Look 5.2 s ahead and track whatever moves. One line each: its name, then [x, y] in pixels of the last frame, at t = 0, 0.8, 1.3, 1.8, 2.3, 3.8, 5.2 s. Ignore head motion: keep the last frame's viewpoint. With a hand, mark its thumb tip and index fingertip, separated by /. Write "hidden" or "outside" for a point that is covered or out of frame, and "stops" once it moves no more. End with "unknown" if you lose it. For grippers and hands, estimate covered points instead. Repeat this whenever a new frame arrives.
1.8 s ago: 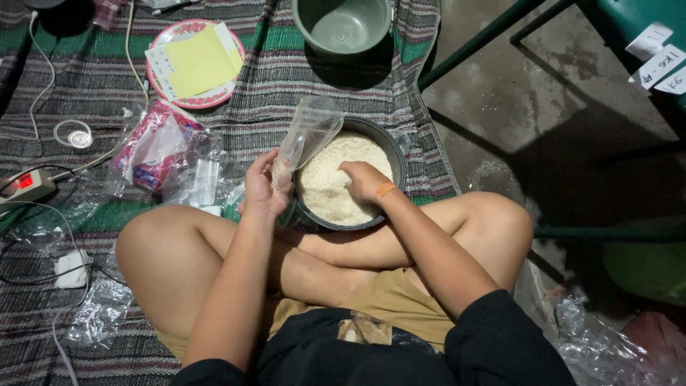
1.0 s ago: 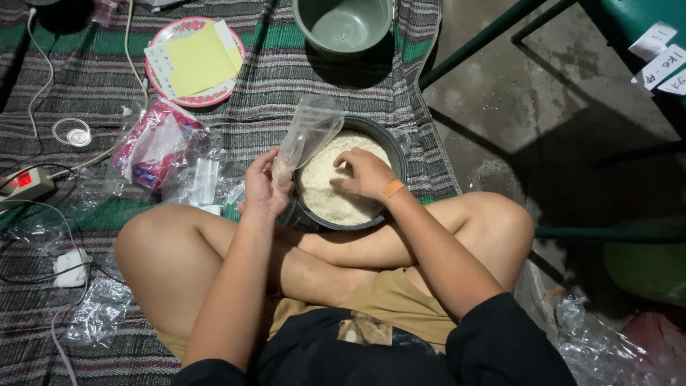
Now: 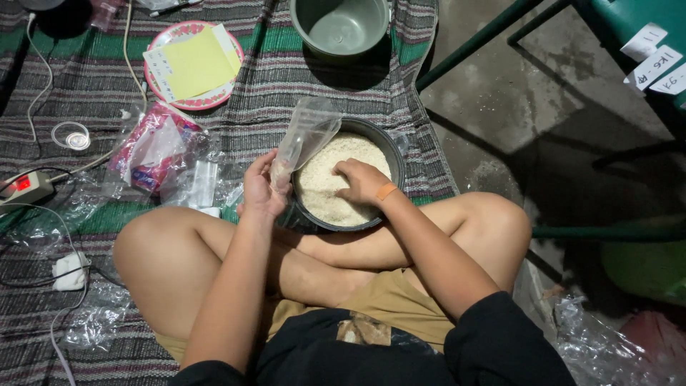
right hand: [337, 195]/[336, 175] [341, 187]/[337, 174] [349, 171]/[348, 162] [352, 180]/[348, 172] [350, 175]/[340, 170] [352, 167]/[339, 155] [357, 166]/[346, 144]

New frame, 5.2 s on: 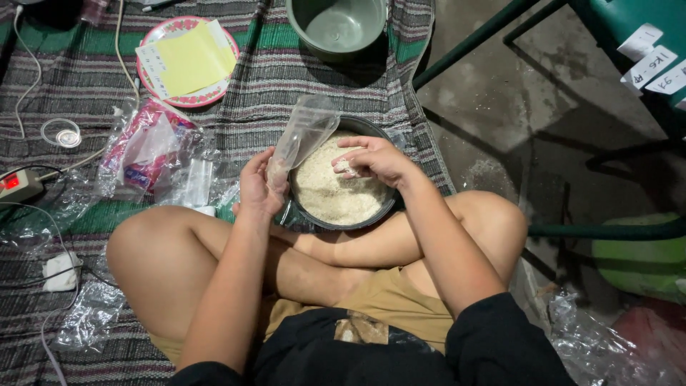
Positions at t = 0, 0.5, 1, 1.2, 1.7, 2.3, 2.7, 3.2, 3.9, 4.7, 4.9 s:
right hand: [353, 164]/[342, 142] [352, 163]/[342, 142] [364, 147]/[346, 133] [365, 150]/[348, 132] [361, 155]/[346, 133] [357, 162]/[347, 134] [367, 146]/[347, 130] [334, 170]/[332, 148] [338, 180]/[332, 172] [337, 165]/[333, 160] [339, 161]/[333, 155]

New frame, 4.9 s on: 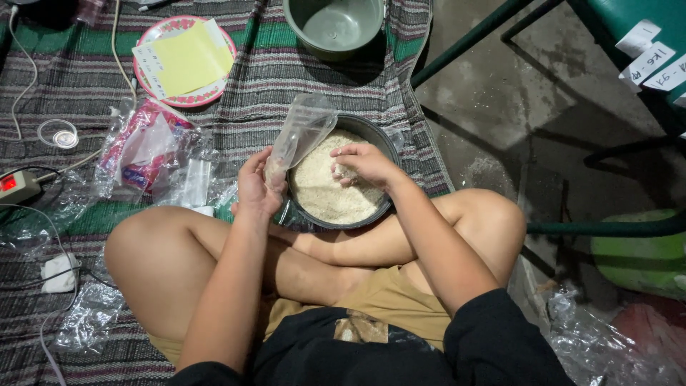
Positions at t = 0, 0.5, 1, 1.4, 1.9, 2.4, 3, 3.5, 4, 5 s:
right hand: [337, 160]/[332, 154] [345, 166]/[333, 155] [342, 164]/[332, 156] [343, 163]/[333, 156] [342, 156]/[330, 153] [363, 155]/[338, 139] [360, 168]/[340, 141] [357, 161]/[343, 142] [355, 161]/[345, 144] [338, 203]/[345, 169]

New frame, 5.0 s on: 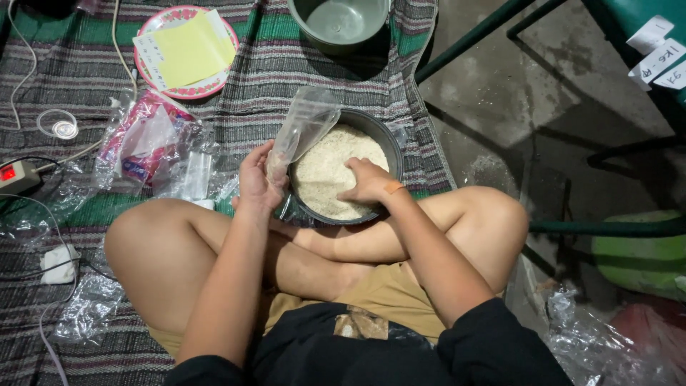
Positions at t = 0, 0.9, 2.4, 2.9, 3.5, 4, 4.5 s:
right hand: [338, 199]/[346, 165] [366, 148]/[338, 140] [359, 153]/[341, 139] [353, 158]/[340, 140] [353, 145]/[343, 140] [355, 151]/[343, 137] [362, 149]/[341, 134]

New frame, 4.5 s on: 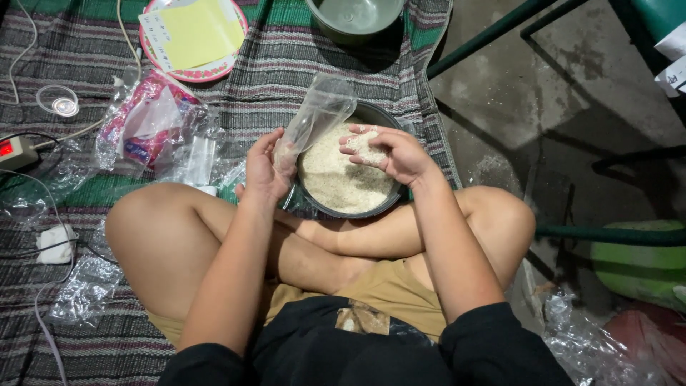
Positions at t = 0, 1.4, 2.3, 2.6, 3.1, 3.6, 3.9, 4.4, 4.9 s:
clear plastic zip bag: [315, 116] [315, 116] [316, 114] [316, 116] [346, 141] [348, 142] [347, 144] [355, 147] [351, 153]
left hand: [280, 127]/[278, 138] [280, 127]/[278, 137] [280, 127]/[280, 135] [279, 125]/[280, 132] [309, 141]/[299, 125] [345, 161]/[330, 137] [342, 171]/[337, 150] [324, 170]/[329, 152] [321, 171]/[328, 153]
right hand: [373, 143]/[352, 127] [378, 125]/[353, 127] [320, 181]/[311, 170] [345, 152]/[349, 134] [346, 167]/[352, 117] [346, 171]/[356, 115] [360, 156]/[369, 110] [339, 191]/[346, 156] [347, 177]/[348, 166]

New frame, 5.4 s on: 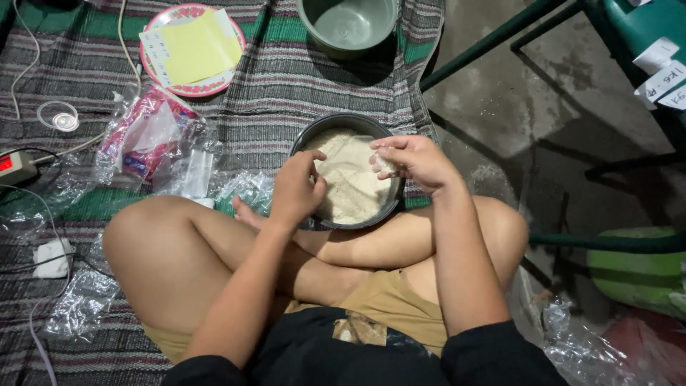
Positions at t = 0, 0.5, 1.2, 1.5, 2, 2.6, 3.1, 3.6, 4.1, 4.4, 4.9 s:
left hand: [318, 179]/[323, 159] [320, 182]/[324, 160] [359, 184]/[356, 132] [359, 180]/[353, 144] [356, 174]/[345, 143] [353, 168]/[349, 160] [341, 157]/[345, 148] [341, 156]/[345, 147] [344, 157]/[339, 144] [344, 158]/[342, 154] [344, 156]/[343, 153]
right hand: [382, 152]/[376, 146] [387, 144]/[379, 134] [359, 154]/[350, 144] [354, 163]/[342, 138] [358, 143]/[356, 128] [371, 133]/[357, 134] [371, 133]/[356, 137] [360, 165]/[360, 143] [339, 194]/[346, 170] [336, 192]/[345, 170] [341, 190]/[346, 171]

